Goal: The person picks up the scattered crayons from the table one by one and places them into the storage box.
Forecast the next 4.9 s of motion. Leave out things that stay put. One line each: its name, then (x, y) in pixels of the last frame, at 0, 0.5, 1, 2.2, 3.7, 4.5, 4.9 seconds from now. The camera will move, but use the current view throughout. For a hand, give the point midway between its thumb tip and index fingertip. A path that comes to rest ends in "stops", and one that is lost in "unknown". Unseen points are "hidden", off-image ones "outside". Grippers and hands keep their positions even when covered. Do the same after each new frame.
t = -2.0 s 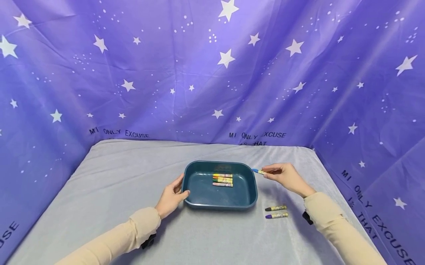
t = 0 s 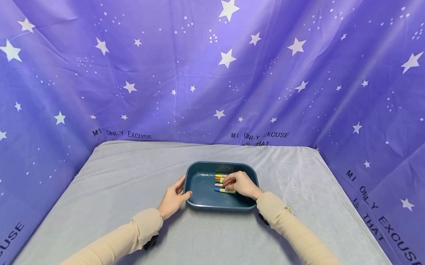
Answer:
black crayon: (276, 209) (276, 209) (276, 209) (276, 209) (264, 179) (229, 177) (226, 180)
right hand: (226, 188) (227, 180) (241, 180) (281, 204) (268, 180) (235, 179) (227, 182)

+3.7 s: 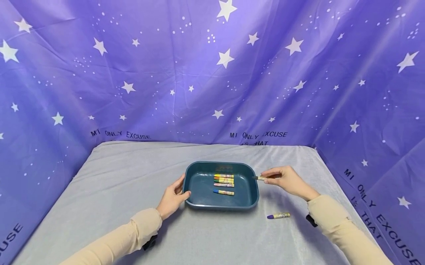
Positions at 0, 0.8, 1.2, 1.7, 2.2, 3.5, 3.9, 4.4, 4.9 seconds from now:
black crayon: (263, 178) (227, 177) (225, 180) (223, 190) stops
purple crayon: (278, 216) (278, 216) (278, 216) (278, 216) (278, 216) (278, 216) (277, 216) (277, 213) (276, 186)
right hand: (266, 180) (234, 179) (226, 181) (225, 183) (228, 177) (283, 207) (282, 215) (280, 215) (280, 188)

